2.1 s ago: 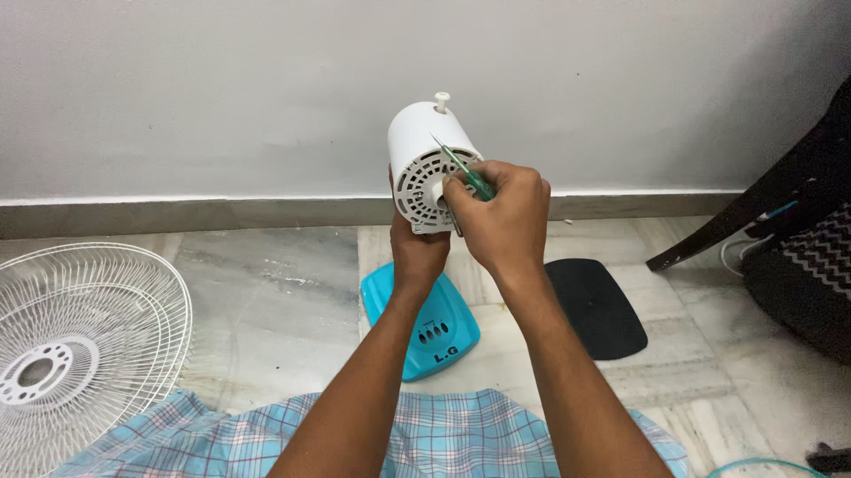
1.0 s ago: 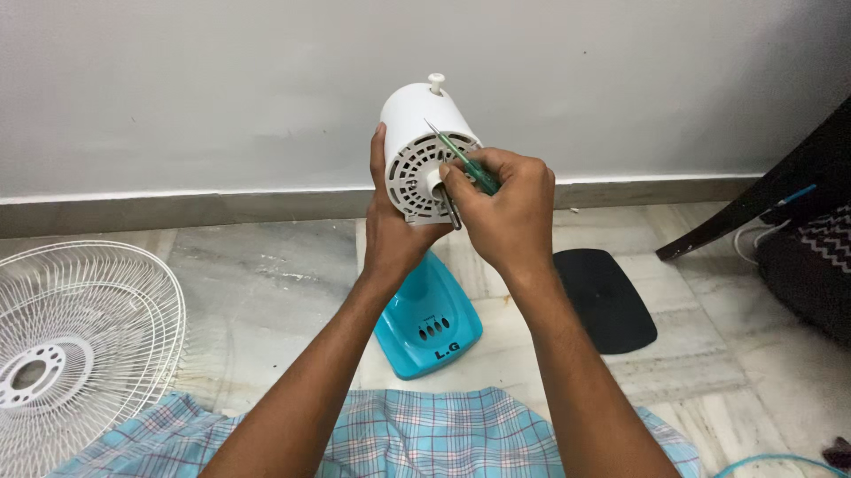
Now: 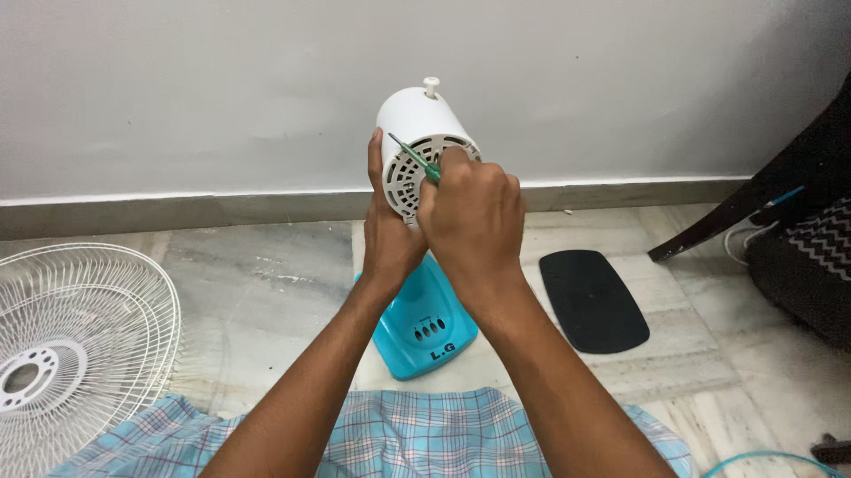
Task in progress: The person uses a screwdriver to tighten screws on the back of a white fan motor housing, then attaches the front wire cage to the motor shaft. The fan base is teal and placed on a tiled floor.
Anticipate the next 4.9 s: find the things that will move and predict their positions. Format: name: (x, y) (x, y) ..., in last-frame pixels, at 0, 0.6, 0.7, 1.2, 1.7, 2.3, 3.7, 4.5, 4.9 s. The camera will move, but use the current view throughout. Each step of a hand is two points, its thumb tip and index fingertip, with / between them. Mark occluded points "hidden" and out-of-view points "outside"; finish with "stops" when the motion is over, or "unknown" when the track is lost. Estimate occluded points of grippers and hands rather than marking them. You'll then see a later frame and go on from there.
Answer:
green-handled screwdriver: (424, 165) (444, 158) (445, 153) (436, 147) (450, 151) (449, 152) (451, 156) (448, 156) (445, 148)
left hand: (437, 197)/(367, 135) (439, 230)/(366, 126) (432, 233)/(367, 125) (443, 231)/(371, 127) (391, 231)/(365, 116) (411, 192)/(428, 99) (455, 212)/(448, 126) (458, 210)/(446, 126) (458, 205)/(452, 132)
right hand: (437, 178)/(449, 184) (442, 162)/(450, 158) (442, 157)/(447, 159) (442, 162)/(449, 176) (435, 155)/(443, 167) (432, 160)/(440, 167) (439, 166)/(446, 179) (437, 165)/(443, 183) (441, 168)/(442, 186)

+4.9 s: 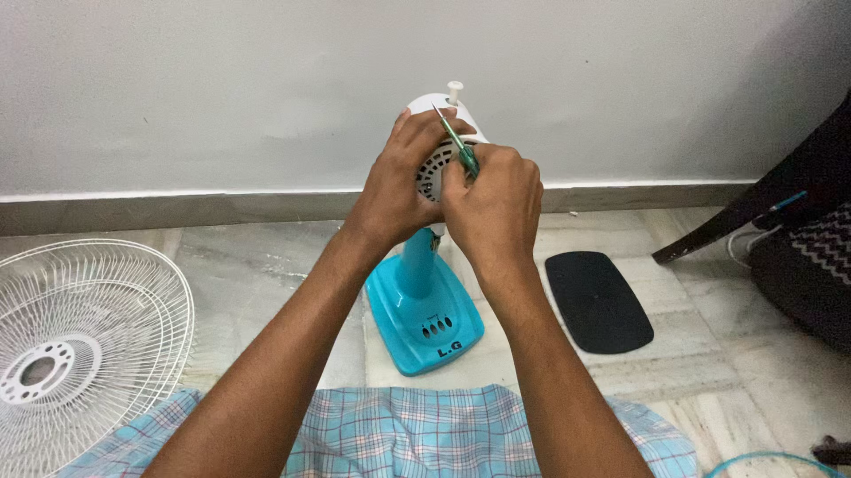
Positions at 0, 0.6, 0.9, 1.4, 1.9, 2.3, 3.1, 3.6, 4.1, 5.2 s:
green-handled screwdriver: (463, 150) (470, 156) (464, 152) (464, 151) (471, 154) (476, 161) (488, 216) (483, 215) (485, 213) (478, 211)
left hand: (473, 205)/(470, 134) (471, 203)/(470, 133) (467, 189)/(468, 133) (469, 189)/(470, 131) (471, 196)/(470, 131) (475, 200)/(467, 129) (470, 213)/(466, 131) stops
right hand: (458, 168)/(459, 187) (460, 160)/(473, 169) (457, 166)/(467, 177) (464, 164)/(462, 190) (463, 163)/(466, 179) (463, 164)/(474, 170) (473, 215)/(484, 219) (471, 214)/(478, 223) (471, 212)/(482, 217) (463, 216)/(475, 222)

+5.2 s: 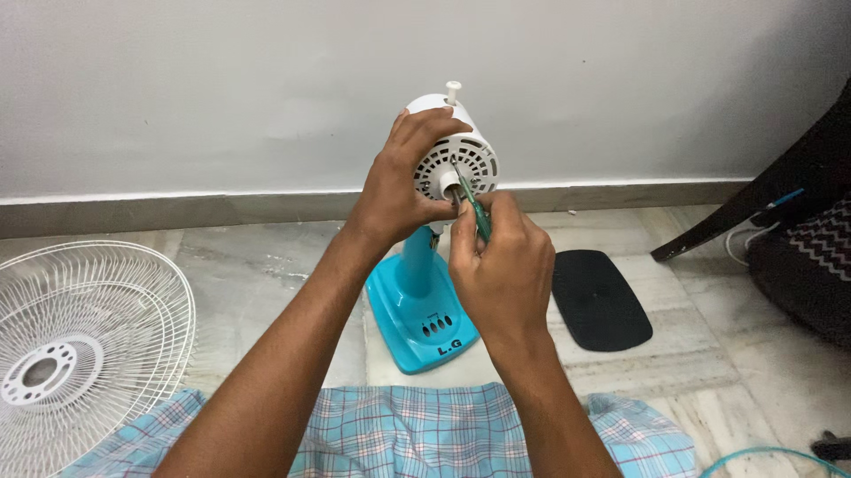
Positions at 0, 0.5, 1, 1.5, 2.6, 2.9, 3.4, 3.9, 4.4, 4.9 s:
green-handled screwdriver: (476, 206) (474, 207) (465, 203) (471, 200) (471, 209) (472, 210) (475, 219) (490, 165) (469, 155) (538, 198)
small metal screw: (453, 158) (456, 159) (455, 161) (456, 159) (455, 161) (454, 159) (454, 160) (454, 160) (449, 159) (498, 195)
left hand: (473, 212)/(468, 130) (465, 212)/(471, 131) (466, 205)/(471, 133) (468, 205)/(467, 133) (459, 211)/(467, 131) (468, 212)/(468, 131) (463, 215)/(468, 131) (476, 205)/(467, 127) (474, 199)/(462, 128) (462, 213)/(426, 87)
right hand: (462, 211)/(474, 216) (462, 209)/(474, 212) (454, 210)/(467, 211) (458, 198)/(470, 201) (459, 210)/(469, 212) (458, 212)/(469, 213) (462, 214)/(471, 220) (457, 179)/(471, 178) (450, 166)/(461, 170) (503, 198)/(505, 203)

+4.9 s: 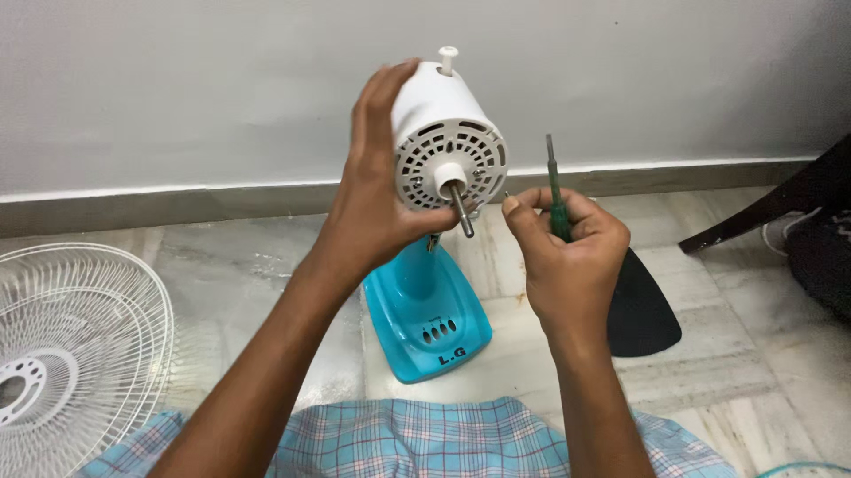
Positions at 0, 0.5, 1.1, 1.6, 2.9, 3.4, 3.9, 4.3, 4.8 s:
green-handled screwdriver: (556, 199) (587, 112) (554, 109) (554, 142) (469, 141) (473, 138) (475, 130) (488, 131) (495, 191)
small metal screw: (507, 195) (547, 113) (520, 108) (499, 143) (454, 142) (457, 140) (460, 134) (456, 136) (452, 139)
left hand: (463, 217)/(411, 64) (391, 86)/(371, 41) (431, 71)/(444, 98) (412, 71)/(449, 96) (411, 72)/(439, 99) (411, 72)/(444, 99) (414, 78)/(439, 101) (415, 76)/(447, 104) (388, 65)/(432, 87)
right hand: (512, 200)/(515, 205) (552, 123)/(543, 134) (524, 120)/(515, 131) (506, 149)/(515, 155) (459, 153)/(462, 155) (461, 147)/(464, 155) (462, 133)/(469, 136) (464, 147)/(483, 161) (486, 200)/(498, 202)

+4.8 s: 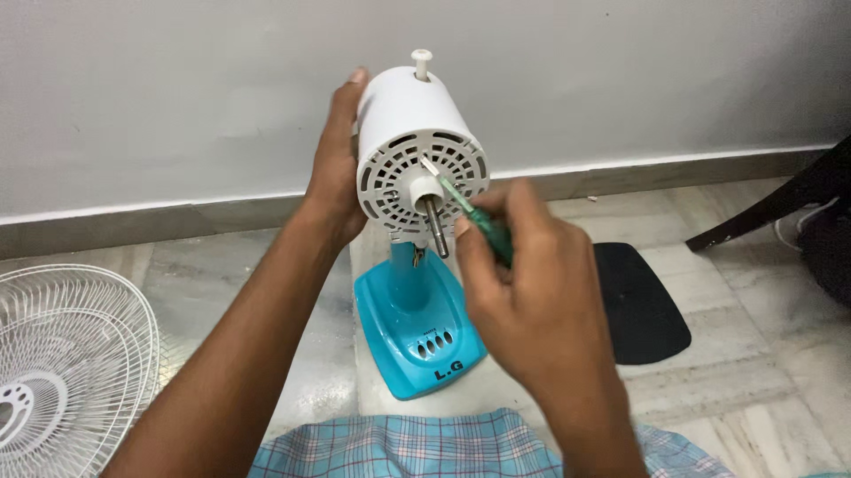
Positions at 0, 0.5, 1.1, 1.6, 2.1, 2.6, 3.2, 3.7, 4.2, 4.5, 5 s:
green-handled screwdriver: (472, 212) (476, 232) (479, 227) (461, 194) (443, 188) (446, 204) (435, 196) (436, 196) (438, 176) (448, 193) (432, 182)
small metal screw: (422, 157) (435, 164) (440, 164) (437, 163) (425, 156) (423, 160) (422, 162) (421, 162) (427, 150) stops
left hand: (356, 75)/(412, 95) (440, 197)/(420, 98) (447, 198)/(458, 115) (438, 190)/(454, 115) (421, 182)/(440, 111) stops
right hand: (461, 224)/(477, 223) (465, 240)/(476, 219) (465, 235)/(475, 216) (460, 232)/(474, 192) (438, 212)/(460, 229) (440, 219)/(470, 197) (417, 197)/(462, 187) (443, 208)/(459, 153) (455, 172)/(481, 149) (434, 195)/(479, 175) (436, 200)/(452, 216)

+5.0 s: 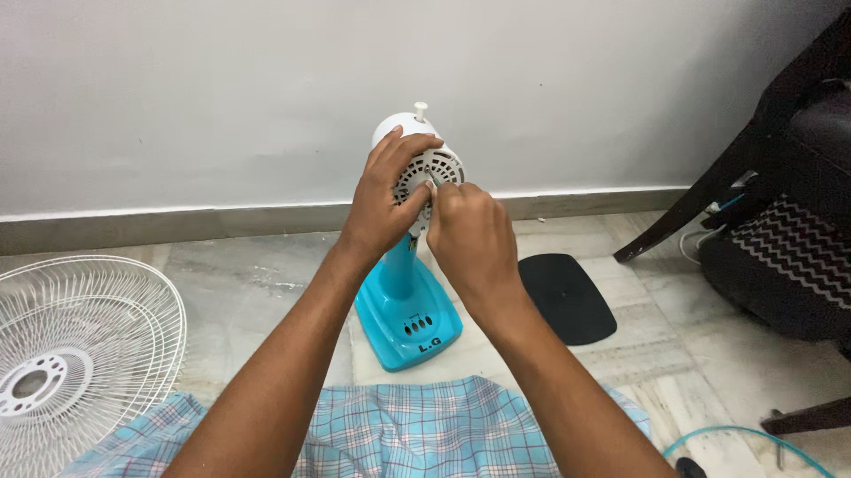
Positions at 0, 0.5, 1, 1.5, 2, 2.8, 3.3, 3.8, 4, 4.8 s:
green-handled screwdriver: (432, 183) (439, 196) (427, 185) (435, 191) (423, 184) (439, 191) (481, 212) (459, 297) (452, 303) (440, 301)
table fan with white motor housing and teal base: (420, 178) (418, 182) (416, 183) (417, 182) (417, 182) (418, 181) (420, 182) (418, 186) (406, 190) (412, 195)
left hand: (424, 188)/(438, 145) (421, 191)/(432, 148) (423, 192)/(433, 149) (421, 191)/(430, 150) (418, 189)/(432, 148) (422, 189)/(431, 147) (432, 197)/(436, 145) (411, 288)/(353, 228) (428, 255)/(351, 195) (438, 244)/(354, 179)
right hand: (435, 193)/(444, 205) (426, 193)/(451, 195) (431, 188)/(432, 195) (442, 189)/(457, 188) (439, 214)/(441, 208) (445, 200)/(452, 217) (478, 217)/(476, 240) (455, 295)/(444, 305) (444, 300)/(435, 311) (429, 297)/(429, 307)

